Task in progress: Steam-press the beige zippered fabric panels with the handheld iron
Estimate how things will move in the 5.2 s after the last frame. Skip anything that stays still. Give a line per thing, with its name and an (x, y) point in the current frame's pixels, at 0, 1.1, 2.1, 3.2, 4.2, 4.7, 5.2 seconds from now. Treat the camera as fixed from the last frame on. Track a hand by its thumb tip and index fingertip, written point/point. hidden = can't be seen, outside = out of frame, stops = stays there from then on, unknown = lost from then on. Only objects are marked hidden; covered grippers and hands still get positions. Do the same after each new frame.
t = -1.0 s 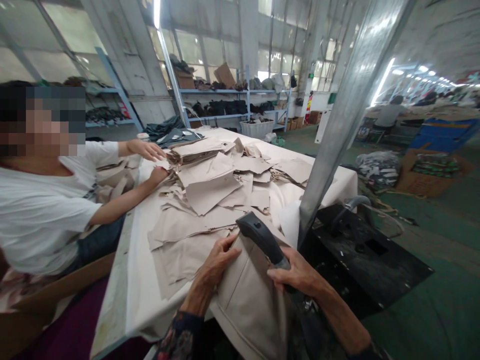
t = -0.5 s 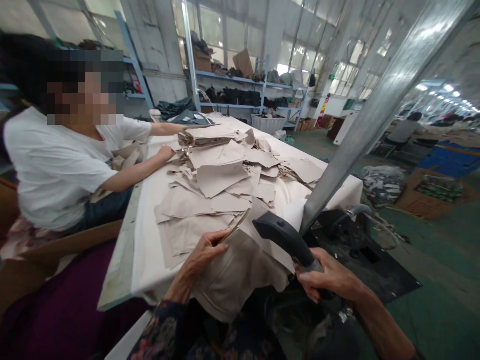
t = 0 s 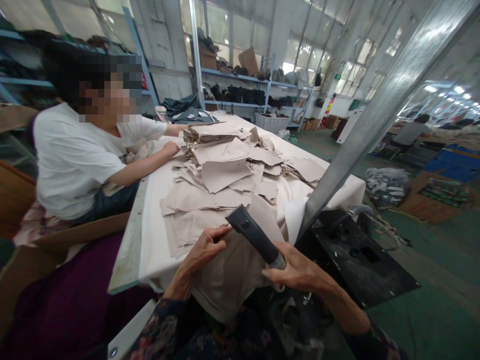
black handheld iron with hose: (255, 235) (271, 227) (207, 216) (214, 223) (196, 213) (234, 187) (243, 179)
beige zippered fabric panel with clasp: (233, 268) (214, 214) (204, 220) hidden (203, 228) (210, 225) (215, 224)
left hand: (232, 243)/(242, 230) (185, 215)/(185, 210) (177, 197)/(176, 209) unknown
right hand: (266, 274)/(267, 267) (273, 262)/(277, 263) (206, 235)/(210, 234) (213, 245)/(218, 246) (197, 233)/(204, 233) (230, 196)/(236, 201) (240, 189)/(245, 192)

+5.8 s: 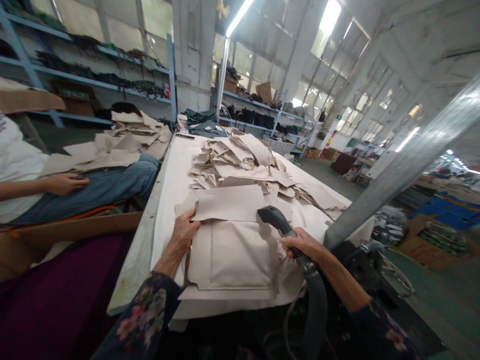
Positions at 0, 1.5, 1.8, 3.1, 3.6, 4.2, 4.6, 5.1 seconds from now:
black handheld iron with hose: (283, 226) (303, 242) (317, 300) hidden (339, 339) (283, 272) (273, 244) (282, 257)
beige zippered fabric panel with clasp: (231, 242) hidden (229, 240) (229, 213) (212, 233) stops
right hand: (281, 239)/(286, 246) (302, 269)/(311, 280) (327, 352)/(331, 351) unknown

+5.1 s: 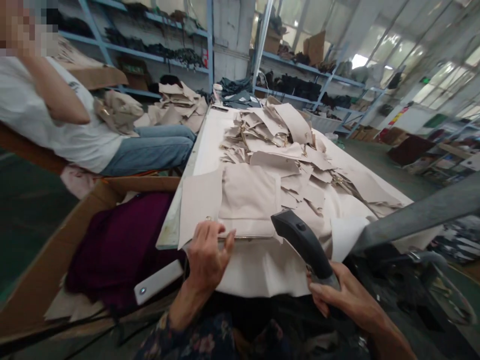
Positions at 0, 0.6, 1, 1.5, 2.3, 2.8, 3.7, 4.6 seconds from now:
black handheld iron with hose: (306, 243) (250, 252) (237, 240) (249, 229) (228, 227) (234, 252) (254, 251) (225, 262)
left hand: (232, 234)/(231, 228) (211, 217)/(205, 224) (207, 216)/(201, 224) (206, 214)/(201, 220) (204, 214)/(201, 218) (204, 214)/(199, 217) (182, 243)/(187, 249) (181, 247)/(181, 255)
right hand: (308, 284)/(311, 285) (260, 291)/(261, 283) (247, 275)/(249, 267) (257, 268)/(259, 264) (241, 265)/(243, 260) (249, 292)/(249, 283) (269, 302)/(269, 295) (234, 297)/(237, 292)

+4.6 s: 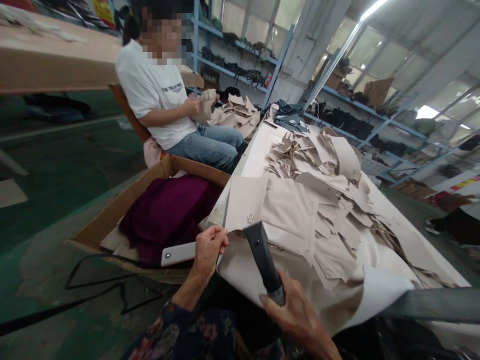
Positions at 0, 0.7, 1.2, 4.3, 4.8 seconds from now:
black handheld iron with hose: (263, 258) (262, 258) (312, 263) (344, 301) (336, 298)
beige zippered fabric panel with clasp: (274, 210) (278, 210) (288, 210) hidden hidden
left hand: (228, 230)/(226, 236) (230, 232)/(227, 240) (250, 222)/(242, 212) (312, 185)/(308, 177) (310, 186)/(307, 187)
right hand: (267, 292)/(269, 288) (266, 294)/(267, 287) (308, 296)/(314, 300) (351, 355)/(348, 325) (343, 350)/(341, 323)

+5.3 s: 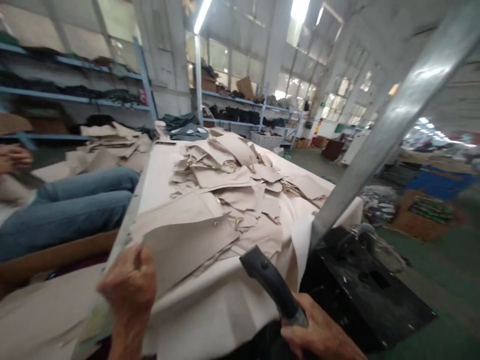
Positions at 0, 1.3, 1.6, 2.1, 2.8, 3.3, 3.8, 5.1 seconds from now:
black handheld iron with hose: (271, 281) (225, 236) (244, 240) (259, 256) (246, 250) (251, 249) (259, 241) (218, 289)
beige zippered fabric panel: (184, 238) (172, 230) (175, 231) (176, 229) (169, 246) (170, 247) (168, 243) (176, 246)
left hand: (149, 254)/(149, 254) (183, 227)/(193, 234) (186, 225)/(196, 232) (203, 231)/(208, 230) (200, 283)/(206, 257) (200, 281)/(205, 257) (213, 229)/(219, 229) (163, 308)/(163, 290)
right hand: (286, 335)/(281, 323) (228, 261)/(232, 261) (246, 265)/(251, 265) (265, 294)/(269, 291) (252, 281)/(256, 280) (258, 279)/(262, 278) (261, 272)/(268, 273) (233, 344)/(236, 332)

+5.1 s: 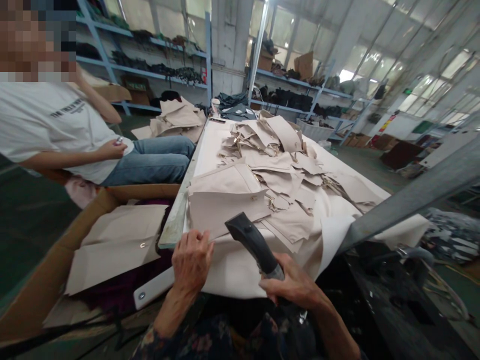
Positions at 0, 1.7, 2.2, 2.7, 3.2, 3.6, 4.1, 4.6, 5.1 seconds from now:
black handheld iron with hose: (253, 243) (276, 241) (259, 193) (258, 194) (278, 198) (284, 214) (257, 220) (220, 201) (221, 201)
beige zippered fabric panel: (223, 203) hidden (202, 213) (200, 213) (207, 208) (221, 216) (214, 222) (212, 236) (213, 243)
right hand: (260, 284)/(263, 278) (280, 277)/(282, 274) (261, 217)/(263, 219) (260, 216)/(263, 218) (277, 221)/(281, 227) (283, 238)/(286, 243) (259, 251)/(262, 247) (224, 234)/(231, 235) (227, 238)/(233, 238)

